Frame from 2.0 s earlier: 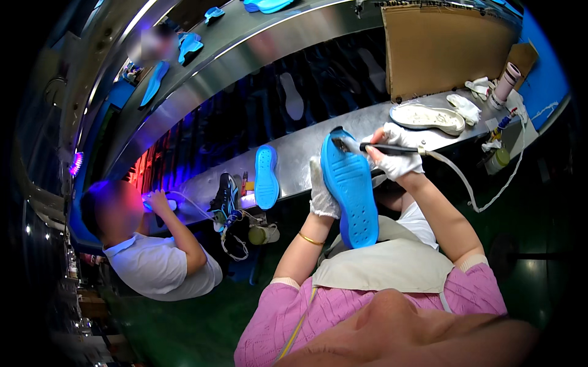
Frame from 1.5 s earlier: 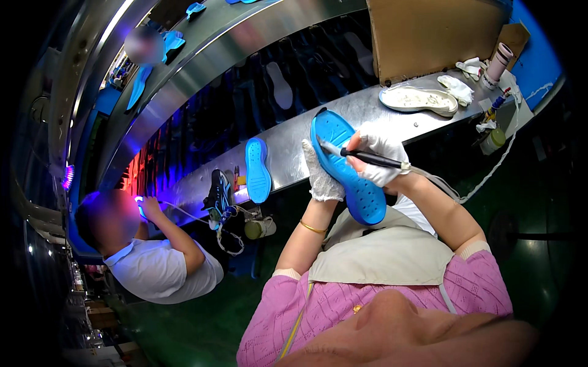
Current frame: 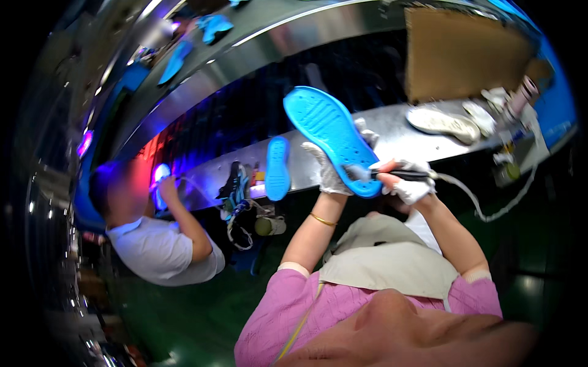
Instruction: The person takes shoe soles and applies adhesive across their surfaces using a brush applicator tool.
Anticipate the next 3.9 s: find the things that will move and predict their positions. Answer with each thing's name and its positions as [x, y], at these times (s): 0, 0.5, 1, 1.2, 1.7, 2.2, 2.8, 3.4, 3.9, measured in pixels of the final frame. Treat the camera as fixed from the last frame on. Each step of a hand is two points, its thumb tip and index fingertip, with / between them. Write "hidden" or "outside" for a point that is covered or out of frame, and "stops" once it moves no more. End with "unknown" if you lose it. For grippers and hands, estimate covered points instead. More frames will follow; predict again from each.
black-handled glue brush with tube: [390, 173] [392, 166] [391, 185] [393, 178] [393, 171] [390, 163] [404, 153] [423, 128] [398, 163]
blue shoe sole: [333, 139] [327, 123] [334, 127] [325, 131] [360, 123] [359, 129] [345, 120] [373, 168] [374, 172]
left hand: [303, 147]/[354, 120] [288, 144]/[346, 106] [289, 146]/[350, 107] [294, 151]/[353, 112] [332, 127]/[371, 118] [356, 104]/[369, 119] [333, 98]/[353, 108] [348, 143]/[376, 138] [342, 148]/[380, 145]
right hand: [379, 182]/[379, 177] [388, 173]/[391, 169] [388, 187]/[392, 180] [393, 180]/[397, 175] [387, 182]/[389, 176] [381, 174]/[382, 171] [397, 165]/[397, 160] [408, 126]/[411, 121] [388, 162]/[390, 156]

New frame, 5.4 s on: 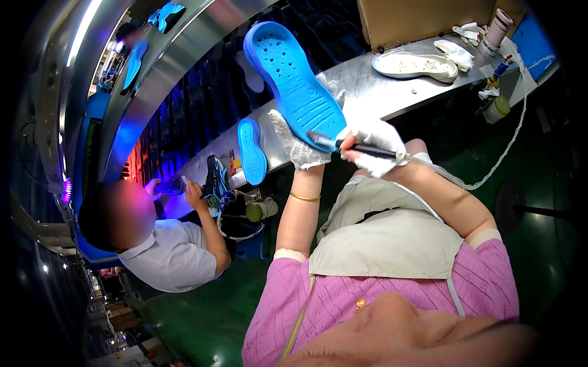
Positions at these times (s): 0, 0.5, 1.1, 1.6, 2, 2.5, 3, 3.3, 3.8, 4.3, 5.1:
black-handled glue brush with tube: [356, 148] [360, 127] [352, 132] [369, 112] [377, 105] [362, 127] [372, 125] [354, 156] [357, 136] [355, 93] [354, 87]
blue shoe sole: [295, 87] [289, 82] [311, 74] [342, 100] [335, 90] [303, 84] [298, 85] [298, 86] [305, 90] [327, 91] [331, 102]
left hand: [268, 116]/[301, 81] [254, 109]/[294, 73] [267, 84]/[307, 73] [314, 79]/[335, 89] [301, 78]/[335, 83] [270, 95]/[308, 72] [266, 102]/[306, 75] [269, 101]/[304, 78] [281, 109]/[312, 87] [298, 105]/[323, 90] [293, 109]/[334, 93]
right hand: [348, 152]/[348, 146] [349, 144]/[348, 135] [351, 145]/[349, 136] [363, 139]/[356, 132] [371, 127]/[367, 117] [344, 139]/[346, 133] [361, 127]/[362, 126] [345, 157]/[346, 152] [340, 146]/[344, 140] [342, 100]/[346, 93] [349, 84]/[351, 80]

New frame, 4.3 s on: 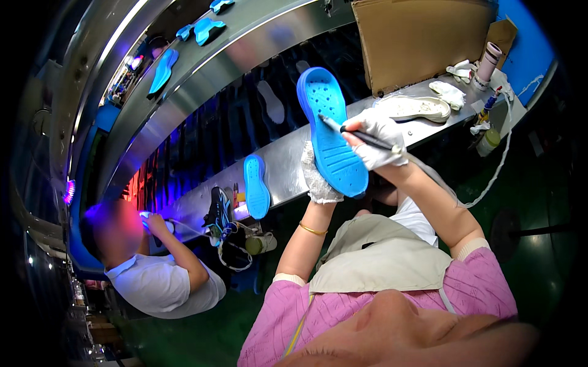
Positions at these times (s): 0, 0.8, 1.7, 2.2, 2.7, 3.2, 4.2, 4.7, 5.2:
black-handled glue brush with tube: [358, 135] [357, 130] [409, 121] [390, 136] [398, 141] [400, 153] [357, 179] [376, 187] [366, 192]
blue shoe sole: [332, 133] [335, 143] [244, 13] hidden hidden hidden hidden hidden hidden
blue shoe sole: [208, 30] [208, 30] [204, 29] [218, 35] [162, 76] [325, 211] [348, 181] [344, 187] [321, 158]
left hand: [306, 144]/[329, 131] [302, 148]/[338, 135] [232, 20]/[220, 19] [218, 34]/[209, 30] [92, 79]/[109, 67] [285, 169]/[321, 162] [304, 164]/[334, 148] [306, 179]/[346, 165] [287, 170]/[327, 141]
right hand: [347, 141]/[351, 135] [353, 127]/[355, 124] [401, 117]/[407, 113] [382, 139]/[386, 131] [388, 146]/[392, 138] [390, 157]/[394, 149] [351, 178]/[350, 170] [367, 194]/[370, 187] [360, 194]/[360, 187]

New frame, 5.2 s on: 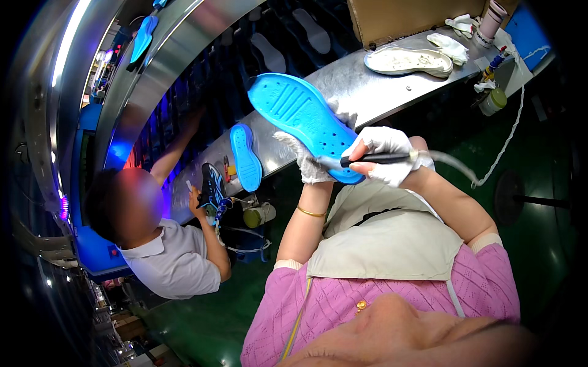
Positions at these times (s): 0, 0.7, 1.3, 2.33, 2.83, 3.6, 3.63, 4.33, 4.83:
black-handled glue brush with tube: [364, 161] [363, 143] [361, 130] [381, 98] [399, 98] [393, 88] [391, 88] [393, 97] [390, 104]
blue shoe sole: [308, 124] [266, 102] [328, 86] [257, 70] [302, 56] [322, 52] [323, 53] [314, 122] [314, 119]
left hand: [272, 140]/[316, 102] [237, 140]/[289, 77] [303, 71]/[333, 80] [211, 95]/[261, 61] [314, 107]/[319, 102] [324, 65]/[317, 38] [325, 64]/[319, 38] [319, 114]/[289, 99] [280, 152]/[305, 143]
right hand: [357, 163]/[357, 155] [355, 150]/[356, 143] [356, 148]/[354, 141] [369, 108]/[373, 97] [392, 101]/[397, 91] [390, 91]/[394, 85] [389, 91]/[393, 85] [390, 100]/[392, 91] [387, 109]/[388, 100]

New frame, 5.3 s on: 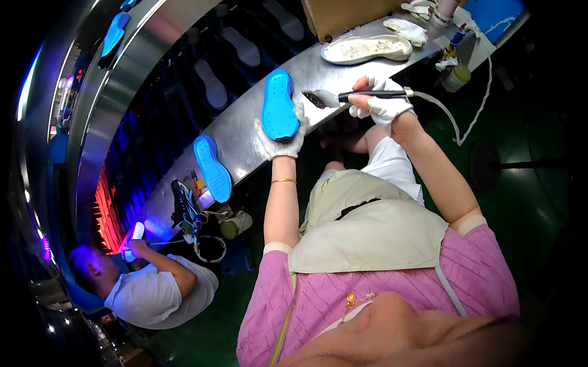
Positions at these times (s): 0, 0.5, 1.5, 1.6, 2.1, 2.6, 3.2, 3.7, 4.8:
black-handled glue brush with tube: [356, 96] [349, 99] [335, 139] [337, 145] [344, 108] [333, 131] [334, 125] [329, 126] [333, 146]
blue shoe sole: [279, 106] [304, 122] [298, 119] [292, 120] [286, 106] [266, 83] [263, 74] [289, 68] [283, 83]
left hand: [257, 120]/[286, 100] [273, 128]/[304, 102] [260, 114]/[293, 94] [255, 114]/[288, 94] [245, 127]/[279, 96] [236, 119]/[274, 81] [227, 108]/[264, 74] [238, 83]/[276, 72] [251, 94]/[288, 78]
right hand: [353, 101]/[353, 91] [337, 106]/[340, 95] [327, 146]/[327, 137] [328, 151]/[327, 142] [331, 115]/[331, 112] [327, 141]/[327, 137] [326, 138]/[325, 132] [324, 137]/[325, 130] [323, 156]/[323, 148]

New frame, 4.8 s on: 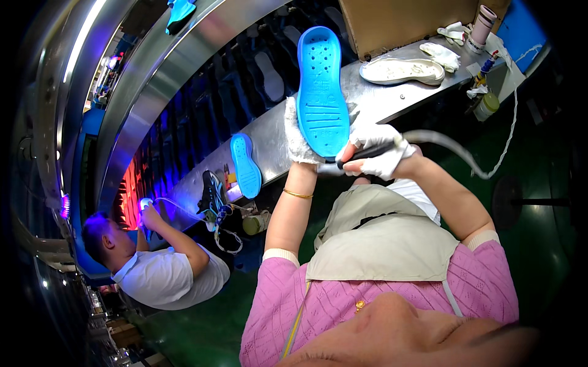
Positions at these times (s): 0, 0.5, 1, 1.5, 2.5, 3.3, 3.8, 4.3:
black-handled glue brush with tube: [360, 156] [362, 131] [369, 98] [362, 128] [399, 95] [402, 103] [394, 122] [358, 124]
blue shoe sole: [322, 94] [326, 99] [334, 107] [324, 107] outside outside outside hidden
blue shoe sole: [181, 13] [181, 13] [181, 13] [181, 13] [181, 13] [161, 32] [331, 168] [356, 151]
left hand: [292, 100]/[326, 90] [296, 109]/[329, 98] [299, 114]/[337, 103] [293, 114]/[327, 102] outside [100, 75]/[114, 60] [280, 131]/[333, 116] [305, 129]/[334, 110]
right hand: [350, 164]/[351, 157] [348, 139]/[351, 132] [361, 102]/[362, 97] [358, 134]/[358, 123] [387, 103]/[390, 95] [391, 110]/[394, 102] [381, 126]/[386, 120] [345, 126]/[347, 114]

